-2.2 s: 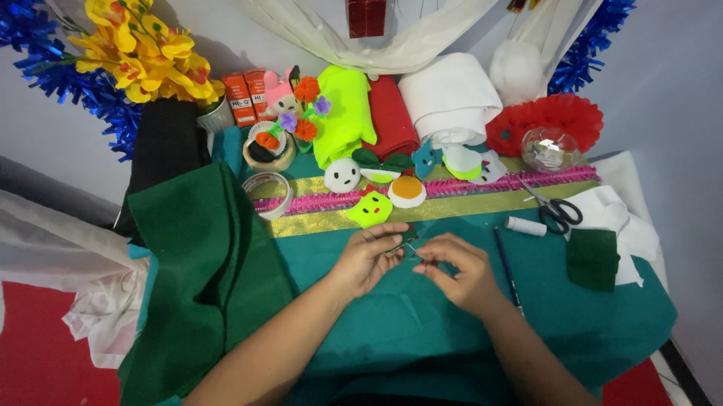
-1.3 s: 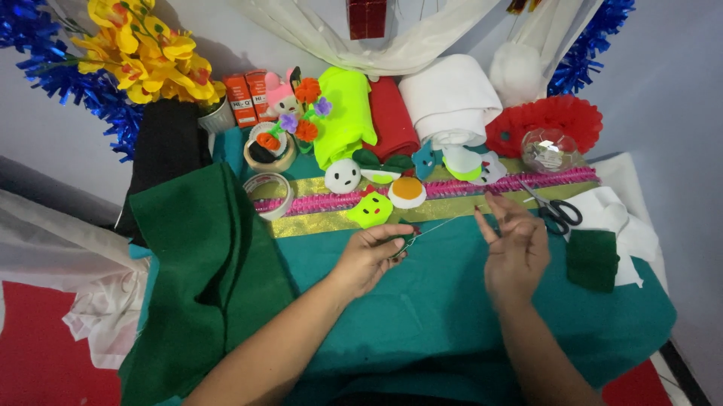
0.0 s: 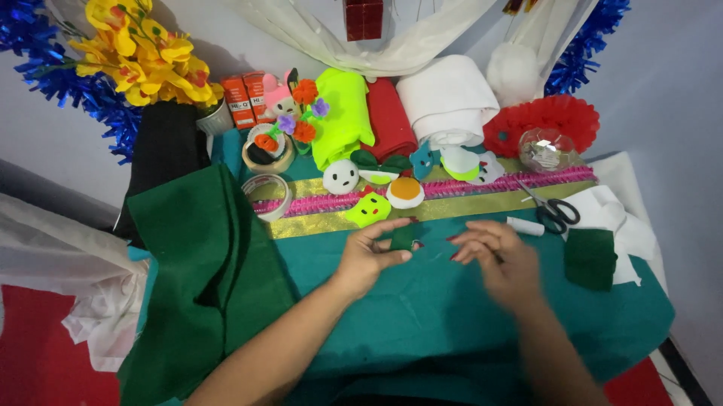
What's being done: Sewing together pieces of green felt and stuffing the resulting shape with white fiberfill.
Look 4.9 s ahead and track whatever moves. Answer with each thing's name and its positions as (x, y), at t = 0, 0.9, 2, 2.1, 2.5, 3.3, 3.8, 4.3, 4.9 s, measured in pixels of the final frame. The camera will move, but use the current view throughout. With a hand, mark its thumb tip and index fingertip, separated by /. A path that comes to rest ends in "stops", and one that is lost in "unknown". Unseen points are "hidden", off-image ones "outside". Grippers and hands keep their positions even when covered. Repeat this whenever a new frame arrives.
small green felt pouch: (404, 237) (414, 243) (417, 252) (417, 253) (413, 256) (415, 251) (411, 238) (407, 236) (403, 232)
needle with white thread: (435, 245) hidden (438, 274) stops
large wad of white fiberfill: (513, 73) (513, 73) (513, 73) (513, 73) (496, 67) (464, 170) (435, 215) (431, 221) (431, 212)
small tuft of white fiberfill: hidden hidden hidden hidden hidden hidden hidden (536, 170) (604, 177)
left hand: (412, 256)/(410, 219) (412, 251)/(387, 198) (412, 256)/(418, 255) (413, 259)/(421, 259) (411, 264)/(422, 253) (420, 261)/(424, 255) (414, 247)/(416, 247) (407, 242)/(408, 244) (409, 242)/(411, 243)
right hand: (475, 240)/(471, 223) (423, 252)/(419, 245) (496, 62)/(497, 39) (511, 85)/(488, 42) (524, 77)/(516, 81) (518, 178)/(527, 156) (468, 204)/(467, 198) (540, 180)/(538, 169) (574, 195)/(619, 159)

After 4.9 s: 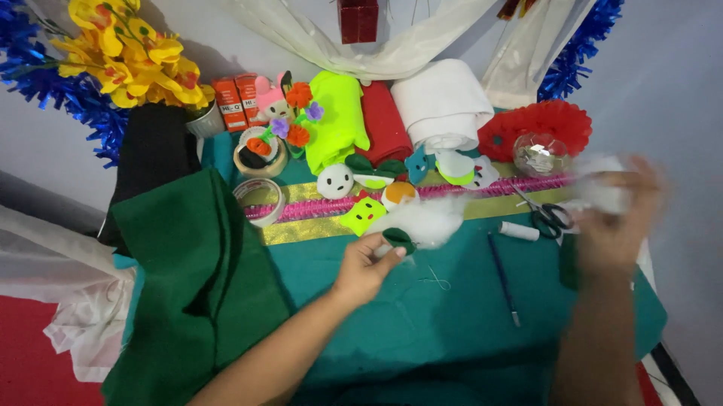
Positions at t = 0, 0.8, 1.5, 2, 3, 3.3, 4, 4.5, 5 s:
small green felt pouch: (398, 239) (413, 252) (399, 240) (408, 243) (413, 247) (408, 245) (396, 243) (407, 249) (404, 242)
large wad of white fiberfill: (427, 220) (453, 184) stops
small tuft of white fiberfill: (599, 184) (515, 205) (455, 236) (472, 231) (452, 238) (438, 246) (424, 257) (434, 236) (466, 233)
left hand: (405, 249)/(406, 250) (406, 255)/(415, 247) (395, 245)/(393, 240) (403, 252)/(407, 241) (407, 252)/(416, 240) (401, 251)/(409, 237) (399, 245)/(403, 228) (408, 247)/(416, 244) (399, 238)/(410, 233)
right hand: (569, 202)/(613, 166) (521, 202)/(537, 182) (451, 248)/(450, 220) (486, 233)/(485, 222) (456, 243)/(453, 228) (445, 247)/(434, 237) (431, 252)/(423, 253) (456, 241)/(438, 241) (467, 224)/(445, 222)

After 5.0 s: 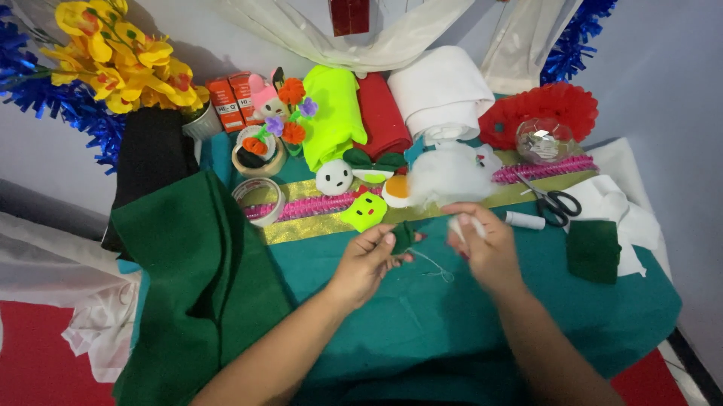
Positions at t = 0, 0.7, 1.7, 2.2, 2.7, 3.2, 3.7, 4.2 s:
small green felt pouch: (402, 237) (403, 246) (405, 268) (408, 267) (414, 277) (407, 244) (408, 242) (410, 248)
small tuft of white fiberfill: (465, 226) (449, 229) (442, 237) (436, 231) (448, 230) (480, 240) (442, 243) (434, 248)
left hand: (396, 233)/(408, 228) (416, 268)/(415, 239) (421, 276)/(429, 268) (424, 275)/(438, 251) (432, 288)/(446, 260) (413, 254)/(411, 242) (401, 244)/(417, 237) (403, 251)/(418, 243)
right hand: (465, 216)/(443, 215) (445, 223)/(444, 205) (452, 216)/(452, 215) (454, 215)/(455, 215) (479, 205)/(487, 203) (472, 228)/(479, 218) (444, 233)/(446, 225) (433, 241)/(425, 234)

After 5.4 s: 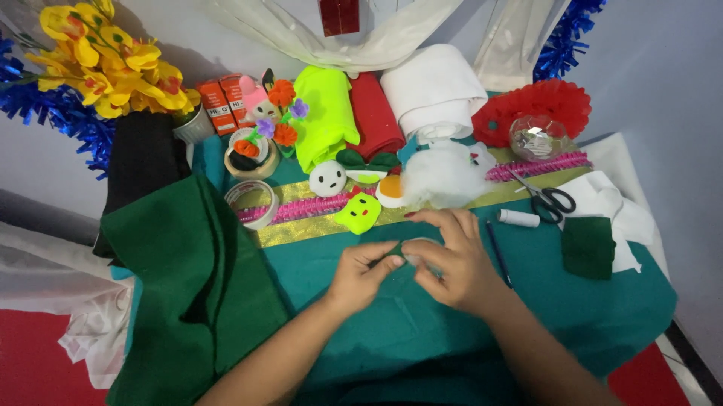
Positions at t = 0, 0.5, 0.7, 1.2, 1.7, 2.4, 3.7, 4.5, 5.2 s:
small green felt pouch: (396, 251) (394, 247) (397, 251) (395, 262) (399, 270) (397, 269) (395, 246) (384, 246) (386, 241)
small tuft of white fiberfill: (418, 250) (419, 247) (415, 244) (413, 245) (422, 262) (416, 268) (416, 238) (406, 237) (410, 223)
left hand: (401, 255)/(408, 245) (397, 248)/(404, 242) (405, 250)/(412, 244) (402, 247)/(411, 245) (416, 262)/(419, 261) (403, 259)/(409, 252) (402, 250)/(404, 235) (395, 243)/(396, 241) (389, 247)/(390, 215)
right hand: (417, 251)/(399, 254) (421, 249)/(404, 237) (418, 238)/(409, 235) (405, 258)/(395, 248) (421, 268)/(407, 265) (415, 266)/(407, 276) (405, 239)/(407, 232) (411, 228)/(419, 231) (535, 204)/(554, 200)

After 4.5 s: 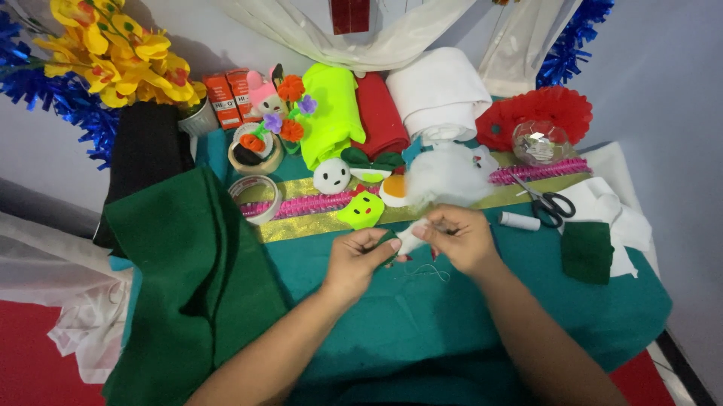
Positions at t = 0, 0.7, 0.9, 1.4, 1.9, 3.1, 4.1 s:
small tuft of white fiberfill: (410, 237) (415, 223) (412, 222) (420, 223) (420, 226) (420, 230) (412, 235)
black-handled scissors: (542, 202) (537, 198) (546, 201) (457, 276) (438, 273) (437, 273) (462, 257)
left hand: (400, 242)/(400, 240) (394, 246)/(395, 214) (396, 250)/(394, 219) (392, 244)/(390, 222) (400, 247)/(393, 225) (398, 244)/(396, 226) (392, 242)/(388, 221)
right hand: (416, 227)/(424, 231) (537, 208)/(555, 206) (546, 209)/(562, 212) (454, 294)/(449, 289) (420, 289)/(439, 296) (420, 289)/(437, 295) (448, 270)/(455, 256)

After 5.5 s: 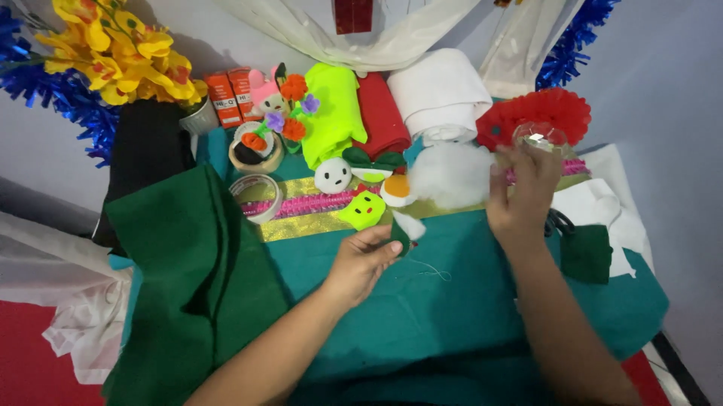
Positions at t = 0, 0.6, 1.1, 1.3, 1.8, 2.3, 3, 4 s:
small green felt pouch: (400, 237) (402, 245) (407, 253) (404, 251) (402, 254) (403, 263) (397, 255) (386, 239)
small tuft of white fiberfill: (410, 226) (410, 237) (417, 246) (414, 244) (406, 243) (412, 251) (406, 248) (394, 231)
left hand: (402, 248)/(401, 230) (411, 254)/(408, 236) (414, 263)/(410, 242) (419, 260)/(413, 242) (411, 254)/(411, 243) (409, 263)/(412, 254) (402, 248)/(413, 243) (403, 242)/(397, 219)
right hand: (499, 161)/(500, 148) (415, 250)/(415, 249) (421, 251)/(433, 232) (417, 247)/(415, 223) (415, 256)/(399, 242) (411, 252)/(410, 242) (411, 250)/(403, 247) (413, 253)/(395, 246)

